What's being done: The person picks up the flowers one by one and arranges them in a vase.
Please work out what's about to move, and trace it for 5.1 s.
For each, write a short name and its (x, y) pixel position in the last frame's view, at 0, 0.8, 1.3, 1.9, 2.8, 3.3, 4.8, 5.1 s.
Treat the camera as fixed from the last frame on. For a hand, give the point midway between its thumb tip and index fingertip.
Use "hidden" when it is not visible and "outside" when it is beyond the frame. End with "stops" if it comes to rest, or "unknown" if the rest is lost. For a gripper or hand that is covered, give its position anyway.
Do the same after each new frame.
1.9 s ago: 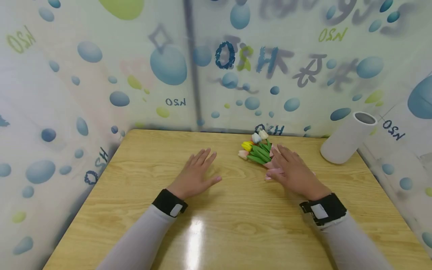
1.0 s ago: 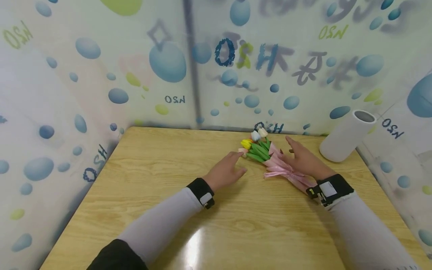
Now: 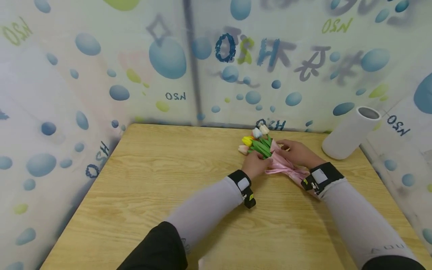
bunch of tulips: (259, 144) (259, 144) (257, 144) (254, 145) (244, 147) (239, 150) stops
pink wrapping paper: (287, 167) (287, 168) (283, 173) (272, 180) (250, 184) (240, 188) stops
pink ribbon: (284, 170) (284, 171) (280, 175) (271, 180) (249, 185) (238, 187) (234, 186) (235, 185)
left hand: (264, 160) (262, 158) (259, 158) (250, 159) (237, 162) (230, 165) (225, 165) (229, 169)
right hand: (273, 146) (272, 148) (269, 151) (264, 156) (253, 159) (246, 165) (245, 162) (251, 159)

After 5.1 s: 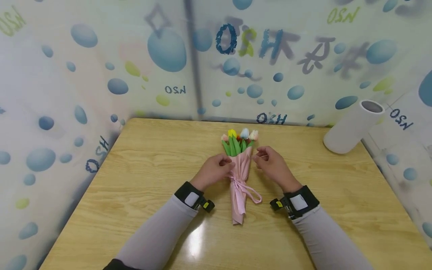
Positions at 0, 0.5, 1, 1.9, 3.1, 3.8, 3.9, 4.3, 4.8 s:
left hand: (230, 164) (231, 177) (230, 178) (231, 178) (226, 180) (222, 181) stops
right hand: (252, 154) (247, 163) (234, 192) (239, 188) (245, 186) (252, 185) (253, 185) (259, 187) (265, 192)

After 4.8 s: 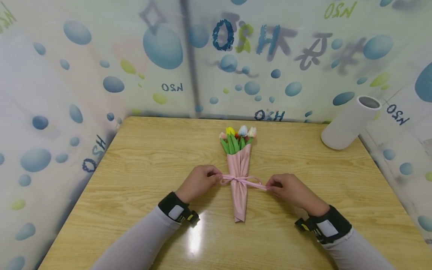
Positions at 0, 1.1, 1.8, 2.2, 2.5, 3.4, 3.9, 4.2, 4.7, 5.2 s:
right hand: (264, 190) (244, 187) (242, 185) (247, 187) (253, 188) (264, 193) (250, 189) (240, 188) stops

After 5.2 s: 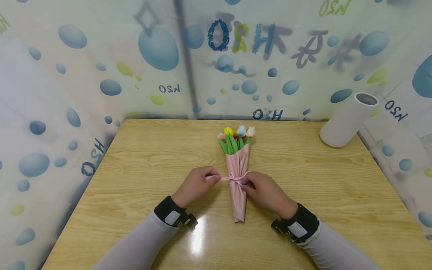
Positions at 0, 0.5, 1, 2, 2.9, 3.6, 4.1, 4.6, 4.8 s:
left hand: (217, 179) (210, 180) (202, 181) (202, 184) (222, 182) (212, 182) (201, 182) (191, 181) (187, 180)
right hand: (238, 187) (239, 188) (239, 188) (239, 188) (239, 188) (248, 189) (259, 190) (268, 191) (268, 191)

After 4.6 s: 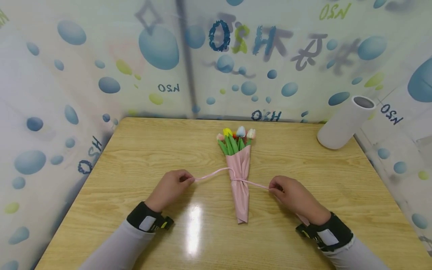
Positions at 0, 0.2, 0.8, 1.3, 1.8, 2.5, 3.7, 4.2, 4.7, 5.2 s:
left hand: (190, 180) (185, 179) (179, 178) (191, 169) (228, 176) (234, 180) (231, 180) (227, 178) (228, 177) (211, 177)
right hand: (267, 191) (266, 191) (264, 192) (262, 180) (242, 175) (238, 181) (239, 182) (245, 180) (245, 179) (256, 182)

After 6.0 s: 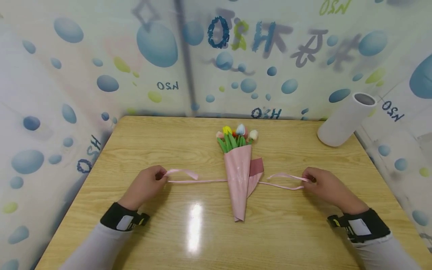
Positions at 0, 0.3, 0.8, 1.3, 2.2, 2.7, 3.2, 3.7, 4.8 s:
bunch of tulips: (236, 140) (236, 140) (236, 140) (236, 140) (236, 139) (236, 138) (236, 137) (238, 129) (235, 136)
pink wrapping paper: (240, 178) (240, 178) (240, 178) (240, 178) (239, 178) (239, 177) (240, 176) (242, 173) (229, 177)
pink ribbon: (225, 181) (225, 181) (227, 181) (185, 183) stops
left hand: (163, 178) (156, 179) (155, 170) (196, 164) (229, 171) (230, 171) (231, 169) (231, 164) (199, 166)
right hand: (299, 183) (308, 186) (303, 175) (267, 169) (241, 175) (237, 172) stops

